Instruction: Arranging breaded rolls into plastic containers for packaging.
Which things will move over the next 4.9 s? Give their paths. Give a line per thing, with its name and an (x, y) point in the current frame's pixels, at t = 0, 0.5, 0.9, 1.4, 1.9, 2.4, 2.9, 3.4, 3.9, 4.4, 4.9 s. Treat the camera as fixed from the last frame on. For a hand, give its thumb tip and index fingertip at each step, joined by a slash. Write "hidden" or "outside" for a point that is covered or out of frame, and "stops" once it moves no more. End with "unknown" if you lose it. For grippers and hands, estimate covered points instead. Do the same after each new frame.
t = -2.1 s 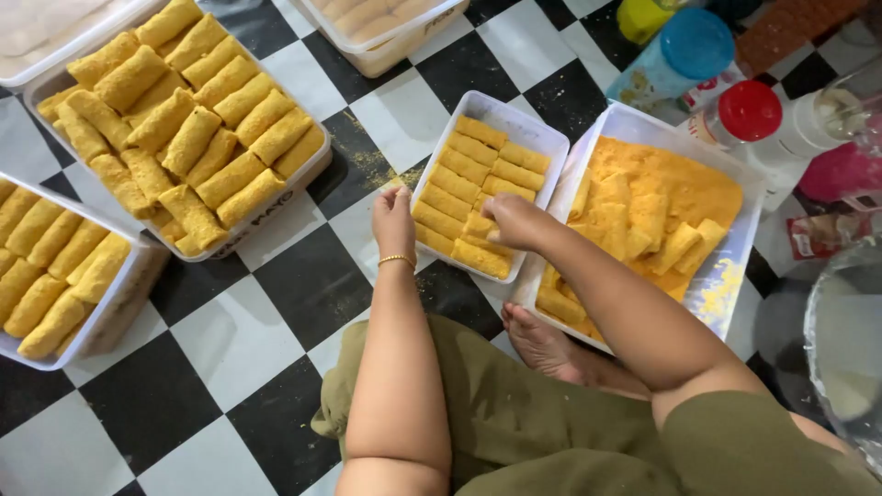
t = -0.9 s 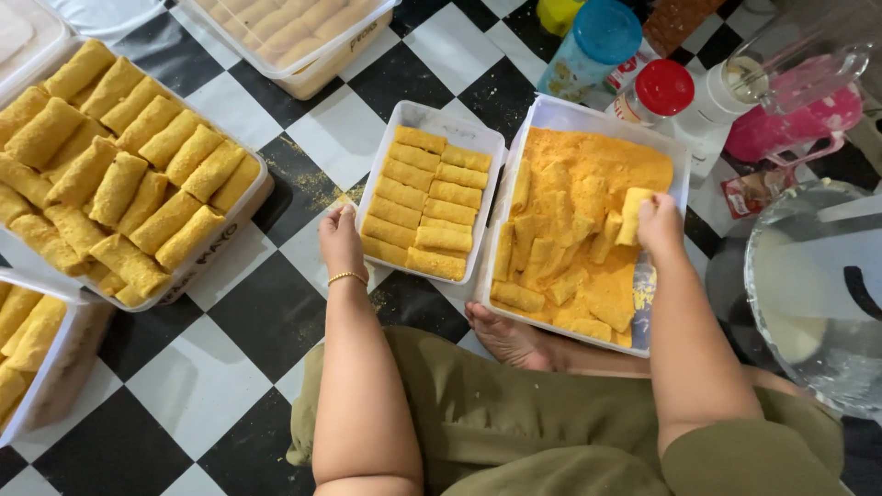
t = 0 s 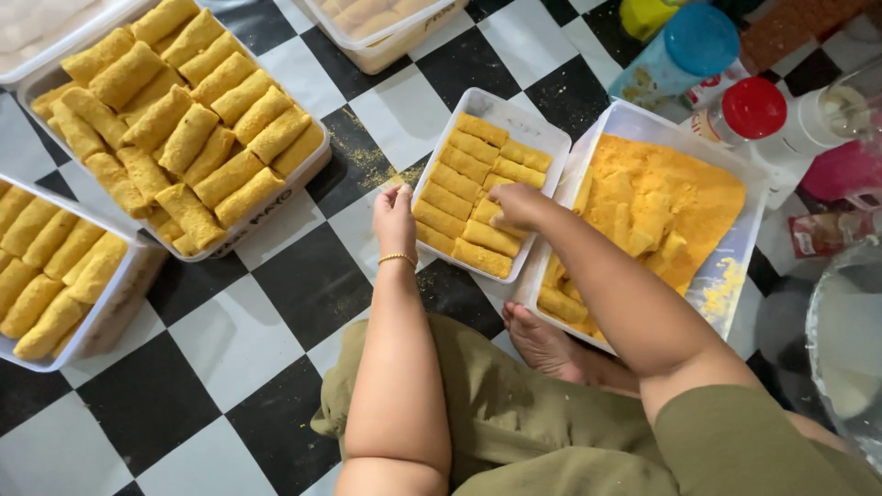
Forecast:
yellow breaded roll: hidden hidden (592, 224) (535, 152) (507, 196) stops
yellow breaded roll: hidden hidden hidden hidden hidden (647, 220) (638, 214) (670, 192) (508, 162) (515, 177) (515, 177)
right hand: (494, 224)/(492, 203) (568, 168)/(562, 152) (590, 247)/(604, 216) (540, 182)/(542, 151) (520, 180)/(506, 159) (634, 221)/(655, 201) (630, 227)/(645, 212) (672, 207)/(683, 190) (511, 176)/(515, 146) (535, 150)/(521, 141) (575, 191)/(590, 167)

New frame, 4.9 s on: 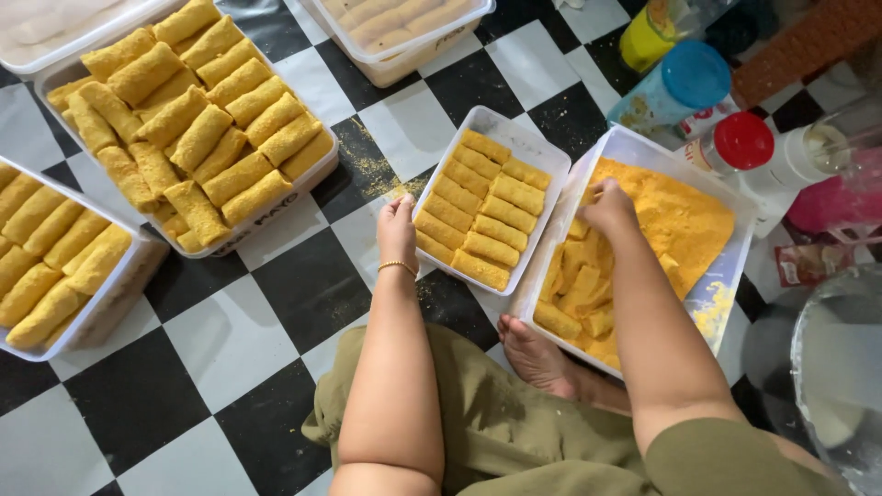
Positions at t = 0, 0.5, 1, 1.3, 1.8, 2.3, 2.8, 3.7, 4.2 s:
yellow breaded roll: (588, 204) (638, 165) (520, 177) (519, 177) (532, 178) stops
yellow breaded roll: hidden hidden hidden hidden (662, 276) (677, 262) (596, 149) (526, 158) (540, 162)
right hand: (577, 214)/(592, 191) (626, 179)/(648, 160) (521, 194)/(521, 167) (518, 190)/(519, 172) (662, 278)/(673, 279) (684, 258)/(687, 245) (588, 166)/(601, 134) (533, 160)/(538, 160) (610, 193)/(613, 170)

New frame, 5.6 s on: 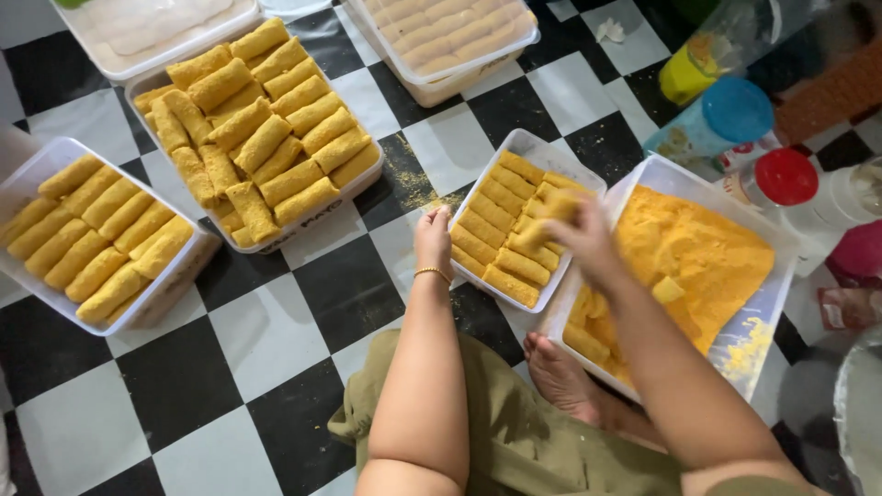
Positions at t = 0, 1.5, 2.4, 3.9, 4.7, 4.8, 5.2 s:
yellow breaded roll: (549, 216) (466, 263) stops
yellow breaded roll: hidden (683, 280) (477, 229) (473, 246) stops
yellow breaded roll: hidden hidden hidden (591, 305) (476, 225) (476, 222) (482, 229)
right hand: (538, 227)/(550, 204) (684, 277)/(687, 267) (481, 242)/(481, 216) (590, 328)/(597, 295) (473, 236)/(479, 211) (474, 232)/(475, 212) (656, 230)/(652, 220)

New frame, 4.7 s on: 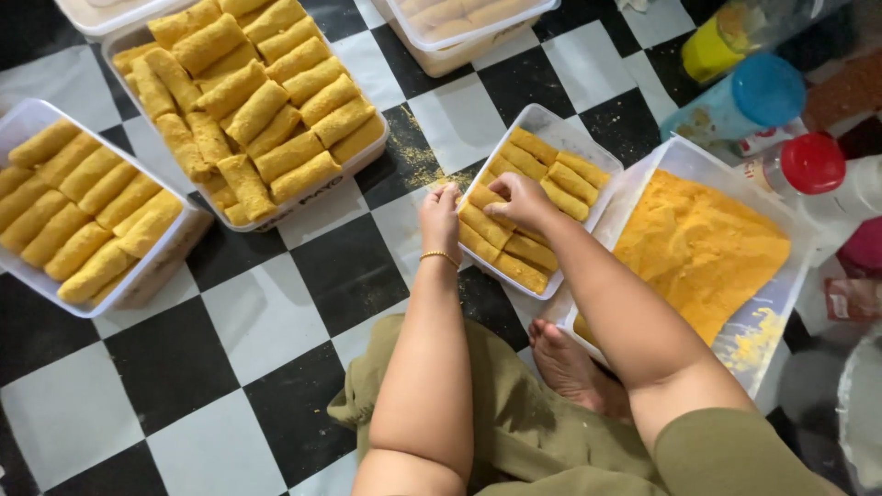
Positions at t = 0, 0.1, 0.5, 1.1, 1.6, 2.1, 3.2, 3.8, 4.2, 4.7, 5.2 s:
yellow breaded roll: hidden hidden hidden (683, 235) (523, 162) (506, 189) stops
yellow breaded roll: hidden hidden hidden hidden hidden hidden (660, 253) (649, 166) (512, 164) (518, 169) (518, 169)
right hand: (484, 215)/(490, 188) (484, 211)/(486, 189) (676, 211)/(672, 201) (661, 249)/(686, 233) (515, 185)/(532, 153) (577, 162)/(580, 145) (659, 262)/(662, 253) (624, 182)/(649, 157) (506, 180)/(516, 156) (670, 229)/(661, 227) (687, 235)/(689, 220)

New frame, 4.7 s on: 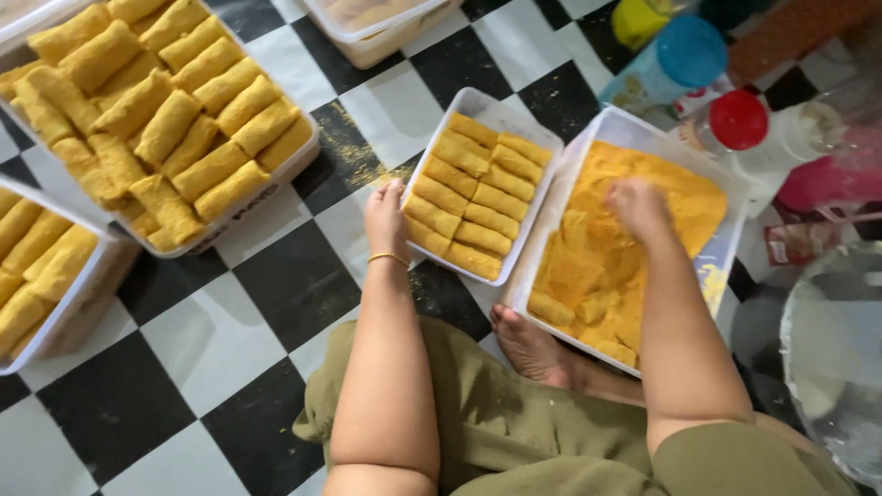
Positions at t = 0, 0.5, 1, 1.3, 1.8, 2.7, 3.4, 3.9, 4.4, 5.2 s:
yellow breaded roll: hidden (619, 215) (513, 116) (463, 133) (469, 138) stops
yellow breaded roll: hidden hidden hidden hidden hidden (523, 118) (476, 116) stops
yellow breaded roll: hidden hidden hidden hidden hidden hidden hidden (550, 253) (651, 221) (476, 259)
right hand: (612, 199)/(605, 198) (627, 204)/(628, 189) (509, 137)/(517, 103) (460, 147)/(466, 121) (572, 223)/(568, 216) (503, 150)/(517, 106) (502, 125)/(486, 100) (542, 266)/(554, 234) (647, 232)/(671, 187) (505, 232)/(501, 208)

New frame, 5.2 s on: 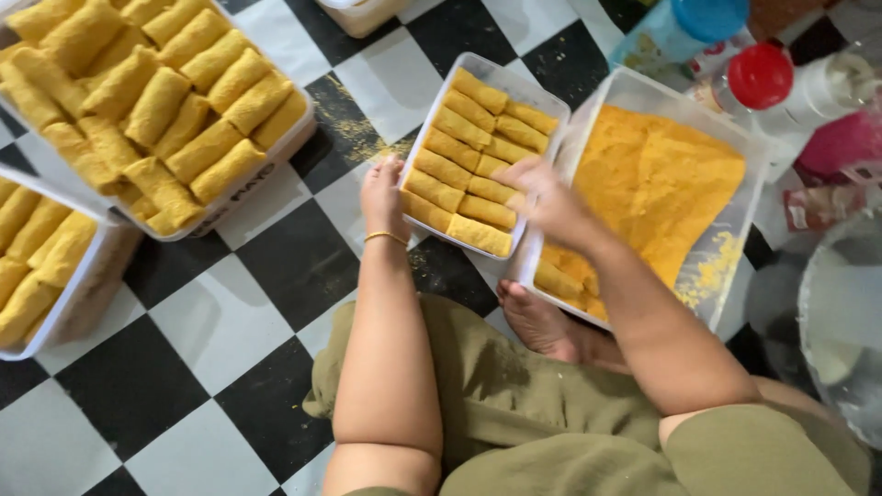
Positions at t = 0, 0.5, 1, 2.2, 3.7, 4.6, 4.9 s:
yellow breaded roll: hidden (586, 249) (646, 180) (489, 216) stops
yellow breaded roll: (558, 282) (558, 282) (558, 282) (573, 245) (497, 195) stops
yellow breaded roll: hidden hidden (606, 275) hidden (613, 245) (499, 167) (507, 174)
right hand: (508, 207)/(503, 183) (579, 273)/(586, 239) (642, 209)/(660, 170) (568, 270)/(571, 236) (610, 262)/(613, 237) (500, 184)/(501, 159) (629, 250)/(625, 242)

